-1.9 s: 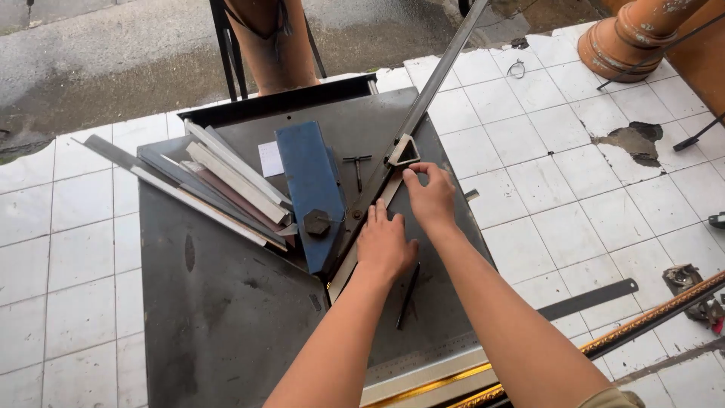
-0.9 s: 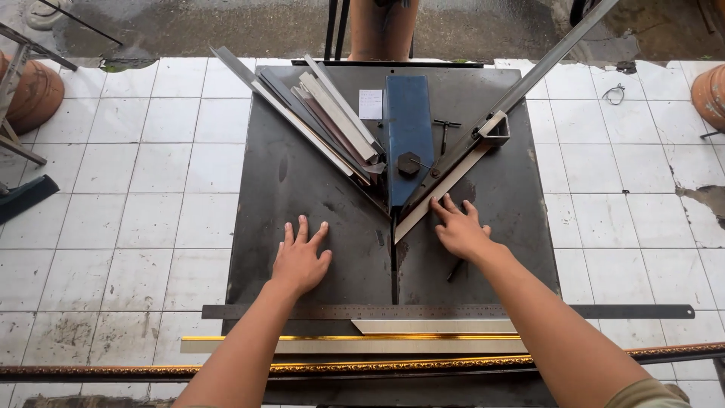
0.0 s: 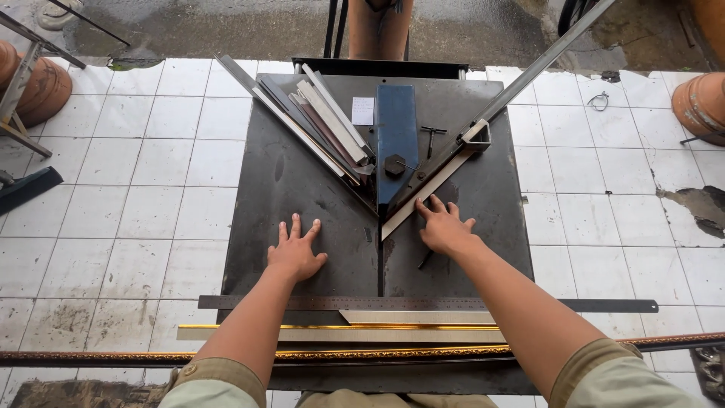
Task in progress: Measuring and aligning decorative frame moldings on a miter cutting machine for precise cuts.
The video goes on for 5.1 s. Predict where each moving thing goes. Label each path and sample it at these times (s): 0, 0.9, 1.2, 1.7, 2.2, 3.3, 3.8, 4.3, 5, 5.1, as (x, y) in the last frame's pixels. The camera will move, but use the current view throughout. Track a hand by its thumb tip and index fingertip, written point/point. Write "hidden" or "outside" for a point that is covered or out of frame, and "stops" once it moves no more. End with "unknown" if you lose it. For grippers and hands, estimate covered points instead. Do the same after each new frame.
short cream and gold molding: (428, 193) (531, 322) (513, 348) (430, 335) (428, 312) (428, 312) (428, 312) (428, 312) (396, 307) (397, 305)
medium cream and gold molding: (436, 317) (436, 317) (436, 317) (436, 317) (413, 322) (397, 282) (349, 297) (333, 251) (316, 239) (316, 239)
left hand: (324, 254)/(317, 223) (394, 303)/(374, 277) (364, 297)/(380, 297) (314, 304)/(314, 318) (339, 298)/(328, 329) (372, 305)/(379, 274) (304, 307)/(319, 288) (318, 285)/(320, 263) (316, 326)/(321, 307) (319, 322)/(323, 304)
right hand: (425, 231)/(420, 201) (436, 294)/(423, 277) (440, 324)/(432, 299) (450, 312)/(440, 289) (438, 333)/(430, 312) (404, 283)/(406, 287) (426, 305)/(422, 280) (425, 269)/(426, 270) (413, 303)/(412, 302) (417, 296)/(416, 291)

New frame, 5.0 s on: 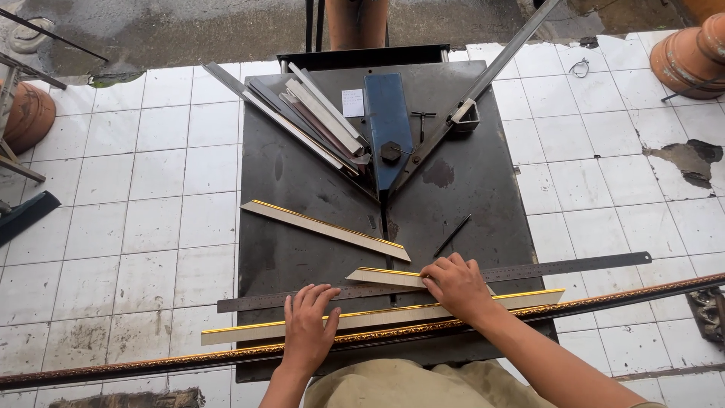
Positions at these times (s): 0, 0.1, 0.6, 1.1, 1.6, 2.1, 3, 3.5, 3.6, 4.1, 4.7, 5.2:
short cream and gold molding: (413, 280) (414, 279) (418, 263) stops
medium cream and gold molding: (326, 230) (326, 230) (327, 209) (322, 167) (324, 168) (324, 166) (323, 152) (327, 172) (324, 192) (322, 243) (388, 206) (391, 199)
left hand: (337, 310)/(339, 293) (339, 306)/(341, 290) (366, 241)/(344, 218) (347, 208)/(332, 177) (353, 222)/(345, 186) (350, 219)/(345, 184) (346, 206)/(344, 171) (358, 220)/(352, 193) (356, 230)/(352, 206) (364, 239)/(360, 226) (353, 251)/(346, 233) (325, 208)/(295, 188)
right hand: (425, 280)/(424, 279) (428, 273)/(427, 268) (423, 214)/(436, 188) (421, 217)/(438, 193) (420, 218)/(437, 193) (420, 215)/(437, 190) (418, 201)/(436, 177) (420, 210)/(437, 184) (420, 210)/(437, 184) (400, 206)/(399, 214) (447, 182)/(445, 178) (397, 207)/(408, 183)

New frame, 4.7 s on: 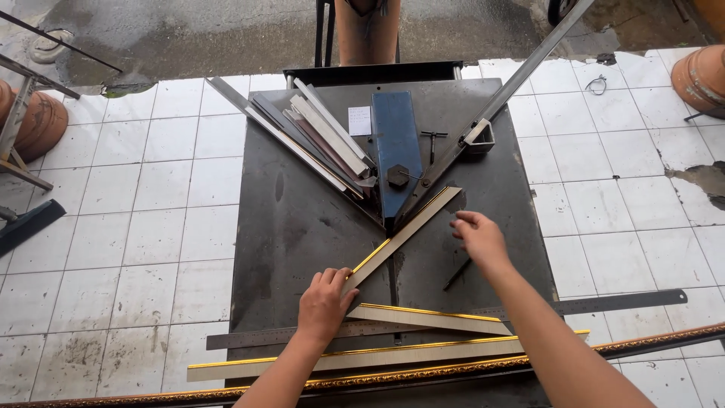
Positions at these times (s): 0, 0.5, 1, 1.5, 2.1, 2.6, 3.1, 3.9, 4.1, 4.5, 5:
medium cream and gold molding: (394, 244) (398, 239) (416, 214) (414, 216) (417, 213) (414, 190) (415, 204) (442, 233) (445, 238) (451, 259) (465, 257)
small cream and gold molding offcut: hidden hidden hidden hidden hidden hidden hidden (343, 263) (357, 262) (387, 264) (507, 221)
left hand: (355, 291)/(348, 271) (327, 242)/(296, 219) (335, 239)/(292, 216) (336, 239)/(293, 216) (335, 241)/(295, 214) (335, 213)/(297, 189) (336, 231)/(297, 207) (335, 274)/(336, 259) (345, 272)/(350, 257) (369, 269)/(376, 255) (463, 268)/(469, 243)
right hand: (459, 221)/(457, 215) (404, 246)/(416, 219) (419, 219)/(432, 194) (420, 219)/(431, 193) (414, 218)/(432, 190) (413, 191)/(429, 163) (414, 207)/(431, 179) (433, 245)/(442, 225) (442, 253)/(444, 230) (433, 263)/(435, 254) (532, 233)/(521, 228)

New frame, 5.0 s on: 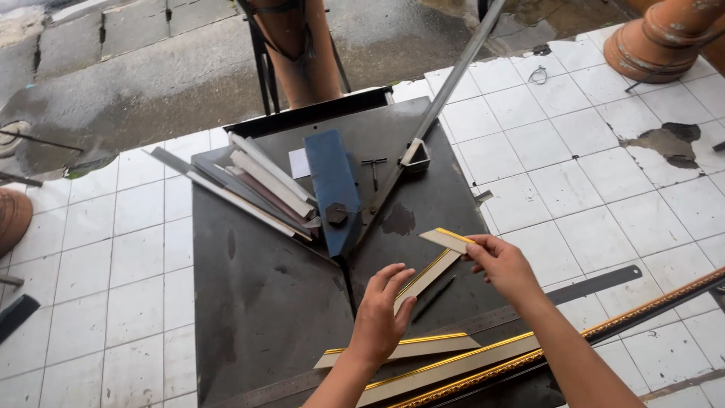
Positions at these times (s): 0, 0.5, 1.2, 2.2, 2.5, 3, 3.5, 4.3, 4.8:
short cream and gold molding: (406, 348) (406, 348) (406, 348) (406, 348) (406, 348) (406, 348) (393, 366) (402, 371) (402, 371)
medium cream and gold molding: (425, 279) (425, 279) (425, 279) (399, 283) (378, 352) (389, 360) (402, 352) stops
long cream and gold molding: (436, 373) (436, 373) (436, 373) (436, 373) (436, 373) (436, 373) (436, 373) (367, 372) (365, 362)
small cream and gold molding offcut: (447, 239) (521, 190) (491, 188) hidden hidden hidden hidden hidden hidden
left hand: (411, 297)/(412, 271) (475, 291)/(481, 270) (443, 293)/(440, 300) (294, 364)/(312, 369) (329, 375)/(323, 352) (346, 385)/(348, 367) (359, 396)/(352, 404) (394, 389)/(387, 380) (421, 397)/(412, 366)
right hand: (471, 247)/(462, 243) (541, 191)/(529, 196) (499, 179)/(497, 188) (422, 292)/(416, 276) (405, 357)/(388, 340) (426, 363)/(406, 347) (413, 382)/(413, 377) (489, 363)/(489, 353) (495, 341)/(496, 348)

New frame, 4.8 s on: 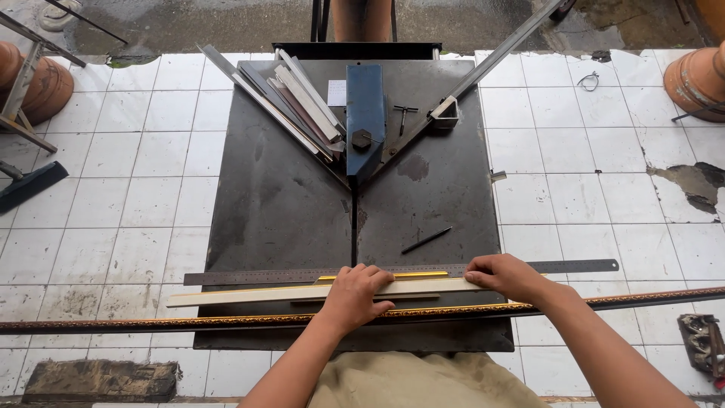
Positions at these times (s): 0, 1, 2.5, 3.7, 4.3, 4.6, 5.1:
long cream and gold molding: (346, 291) (276, 161) (259, 116) (262, 110) (263, 108) (255, 112) (258, 106)
tiny triangular molding offcut: hidden hidden hidden hidden (352, 197) (352, 197) (393, 200)
left hand: (391, 306)/(390, 281) (324, 238)/(323, 216) (324, 203)/(306, 166) (309, 196)/(316, 162) (312, 195)/(316, 159) (309, 206)/(314, 169) (325, 196)/(320, 171)
right hand: (467, 276)/(466, 284) (370, 220)/(374, 245) (392, 205)/(410, 185) (390, 192)/(409, 174) (388, 188)/(408, 170) (380, 195)/(398, 185) (387, 209)/(397, 208)

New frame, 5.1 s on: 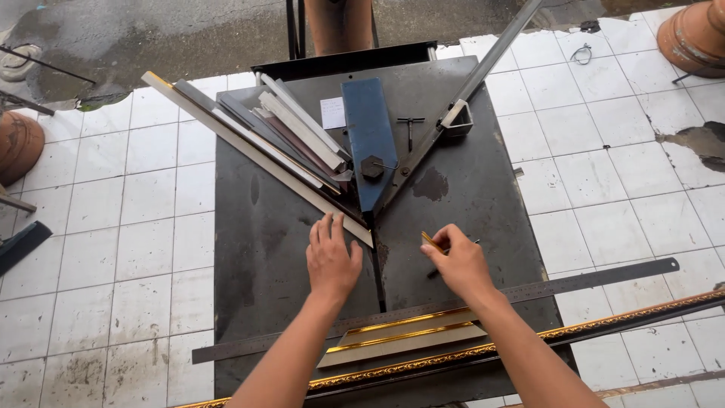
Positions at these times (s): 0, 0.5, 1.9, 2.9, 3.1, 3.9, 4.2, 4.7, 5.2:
long cream and gold molding: (261, 160) (288, 148) (288, 148) (251, 170) (251, 192) (342, 284) (357, 261) (337, 282) (333, 279)
tiny triangular molding offcut: (431, 241) (606, 202) hidden hidden hidden hidden hidden hidden hidden
black pen: (453, 258) hidden (500, 236) (453, 271) stops
left hand: (350, 246)/(340, 216) (511, 236)/(502, 200) (473, 252)/(449, 272) (333, 248)/(331, 210) (333, 264)/(325, 238) (334, 295)/(329, 277) (341, 277)/(339, 257) (345, 285)/(339, 261) (332, 295)/(326, 278)
right hand: (423, 249)/(433, 246) (615, 214)/(598, 207) (498, 195)/(498, 191) (430, 301)/(409, 305) (412, 314)/(400, 315) (480, 194)/(468, 204) (472, 195)/(474, 192) (433, 214)/(439, 204) (431, 210)/(432, 197)

